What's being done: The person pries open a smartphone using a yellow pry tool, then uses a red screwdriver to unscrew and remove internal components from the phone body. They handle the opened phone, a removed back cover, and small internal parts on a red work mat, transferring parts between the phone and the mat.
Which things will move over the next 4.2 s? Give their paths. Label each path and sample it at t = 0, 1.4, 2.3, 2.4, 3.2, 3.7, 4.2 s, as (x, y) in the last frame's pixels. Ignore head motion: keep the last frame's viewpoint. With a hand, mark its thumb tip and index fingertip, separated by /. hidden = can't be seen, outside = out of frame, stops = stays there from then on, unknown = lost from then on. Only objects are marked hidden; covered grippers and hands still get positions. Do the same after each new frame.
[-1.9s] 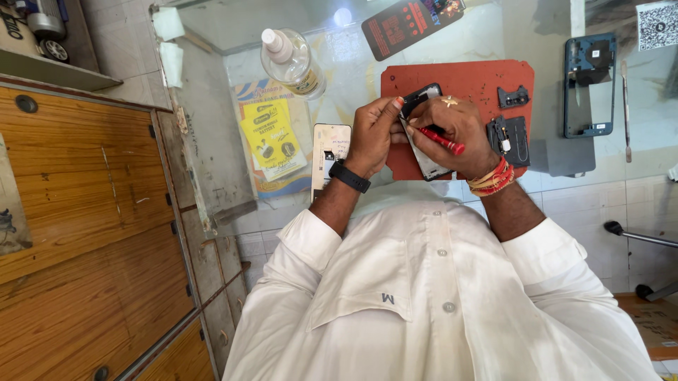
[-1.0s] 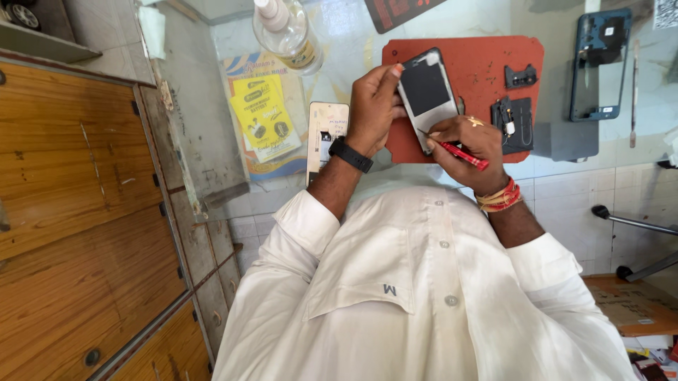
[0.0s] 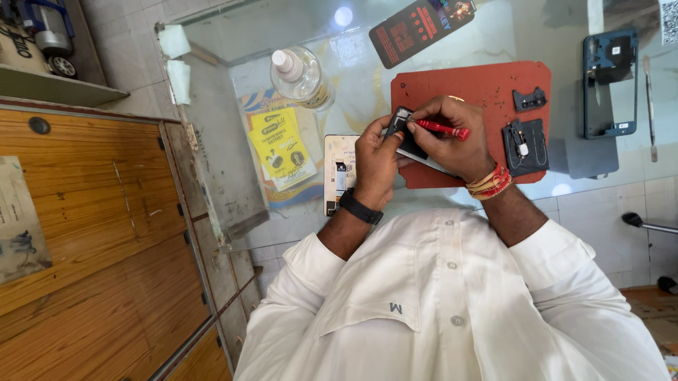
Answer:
red screwdriver: (436, 128) (438, 117) (433, 134) (433, 135) (467, 151) (482, 161) (478, 167)
left hand: (400, 132)/(403, 116) (400, 133)/(404, 114) (401, 133)/(403, 113) (401, 133)/(403, 114) (401, 131)/(404, 113) (402, 131)/(405, 114) (410, 121)/(410, 106)
right hand: (412, 126)/(419, 119) (410, 115)/(419, 112) (412, 121)/(424, 122) (413, 122)/(425, 124) (446, 135)/(458, 137) (459, 144)/(470, 144) (462, 156)/(474, 155)

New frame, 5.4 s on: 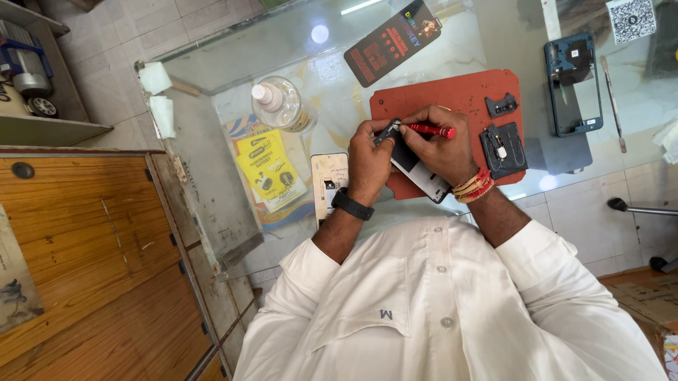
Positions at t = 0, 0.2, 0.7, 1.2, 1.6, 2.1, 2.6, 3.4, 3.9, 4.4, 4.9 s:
red screwdriver: (427, 130) (428, 128) (430, 130) (430, 128) (428, 134) (429, 136) (423, 141) (445, 158) (427, 142) (426, 142) (443, 162)
right hand: (404, 128)/(409, 122) (404, 124)/(411, 121) (404, 126)/(413, 123) (404, 127)/(413, 124) (404, 130)/(410, 125) (404, 128)/(412, 125) (404, 128)/(415, 128) (422, 143)/(431, 142) (408, 133)/(413, 128) (407, 131)/(413, 128) (425, 150)/(432, 148)

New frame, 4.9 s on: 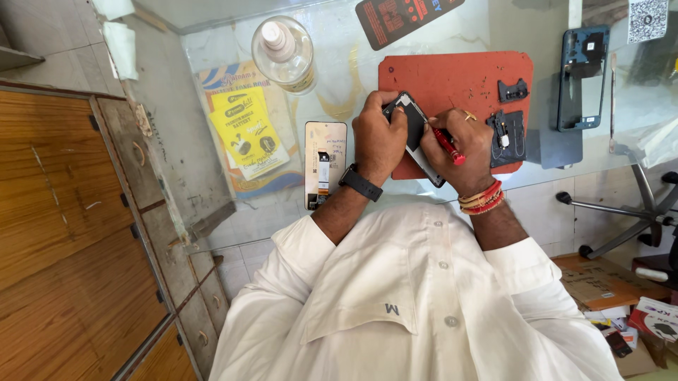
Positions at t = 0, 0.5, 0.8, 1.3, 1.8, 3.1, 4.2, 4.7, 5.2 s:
red screwdriver: (445, 143) (438, 130) (438, 130) (447, 141) (444, 139) (445, 138) (444, 134) (444, 134) (450, 135)
right hand: (427, 128)/(436, 127) (418, 113)/(426, 113) (417, 113)/(427, 112) (427, 123)/(436, 122) stops

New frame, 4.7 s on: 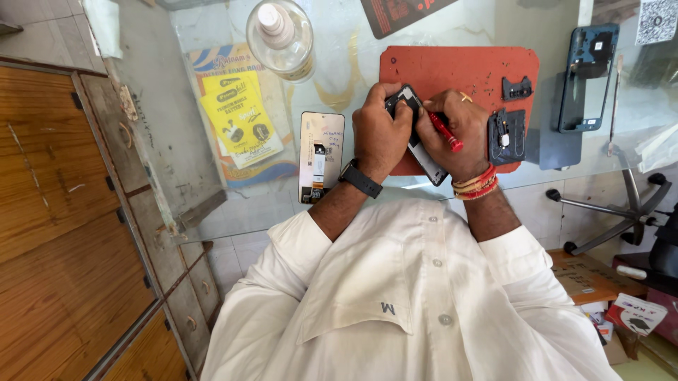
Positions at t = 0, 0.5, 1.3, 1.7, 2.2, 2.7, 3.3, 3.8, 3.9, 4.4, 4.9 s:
red screwdriver: (443, 129) (449, 131) (441, 131) (441, 132) (445, 139) (451, 145) (461, 160) (467, 168) (466, 164) (473, 176) (478, 180)
right hand: (422, 109)/(431, 109) (426, 112)/(435, 111) (420, 108)/(432, 108) (421, 109)/(434, 112) (427, 117)/(438, 119) (433, 123)/(444, 127) (440, 137)/(452, 139) (445, 144)/(457, 147) (445, 145)/(457, 148) (451, 154)/(463, 156) (457, 159)/(469, 164)

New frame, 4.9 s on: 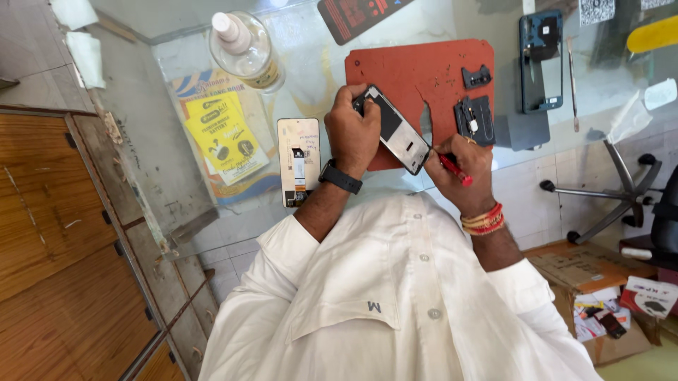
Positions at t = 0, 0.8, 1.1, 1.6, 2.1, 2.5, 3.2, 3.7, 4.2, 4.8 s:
silver and black phone body: (393, 130) (393, 120) (380, 114) (382, 127) (387, 114) stops
red screwdriver: (453, 168) (460, 162) (445, 145) (436, 91) (402, 148) (396, 151) (407, 126) (400, 142) (398, 141) (394, 150)
left hand: (369, 100)/(364, 87) (388, 120)/(390, 90) (355, 115)/(343, 81) (356, 142)/(358, 125) (365, 148)/(371, 122) stops
right hand: (432, 151)/(443, 154) (440, 132)/(438, 124) (420, 129)/(430, 116) (423, 73)/(425, 63) (380, 150)/(383, 141) (376, 153)/(378, 146) (382, 133)/(382, 125) (377, 145)/(378, 138) stops

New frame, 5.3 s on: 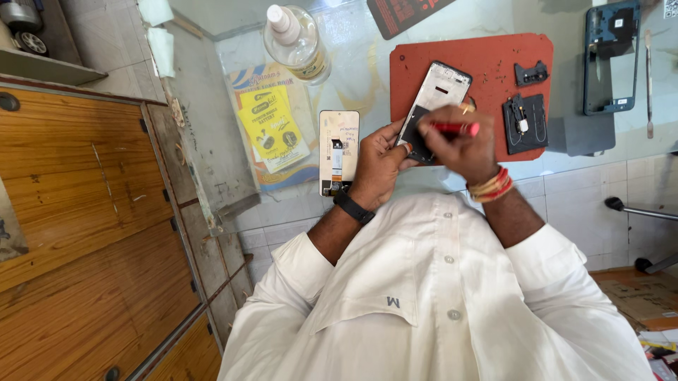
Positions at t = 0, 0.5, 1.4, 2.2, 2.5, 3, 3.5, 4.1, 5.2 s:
silver and black phone body: (433, 112) (434, 114) (428, 135) (427, 136) (429, 136) (430, 137) (433, 137) stops
red screwdriver: (450, 128) (463, 98) (457, 113) (460, 90) (461, 89) (451, 120) (449, 130) (457, 112) (465, 91)
left hand: (409, 146)/(416, 119) (410, 147)/(418, 119) (412, 137)/(414, 105) (411, 138)/(412, 109) stops
right hand: (425, 125)/(426, 120) (434, 96)/(436, 93) (428, 115)/(432, 106) (429, 93)/(430, 88) (431, 90)/(433, 86) (423, 114)/(427, 111) (422, 123)/(426, 118) (425, 108)/(428, 105) (442, 83)/(448, 84)

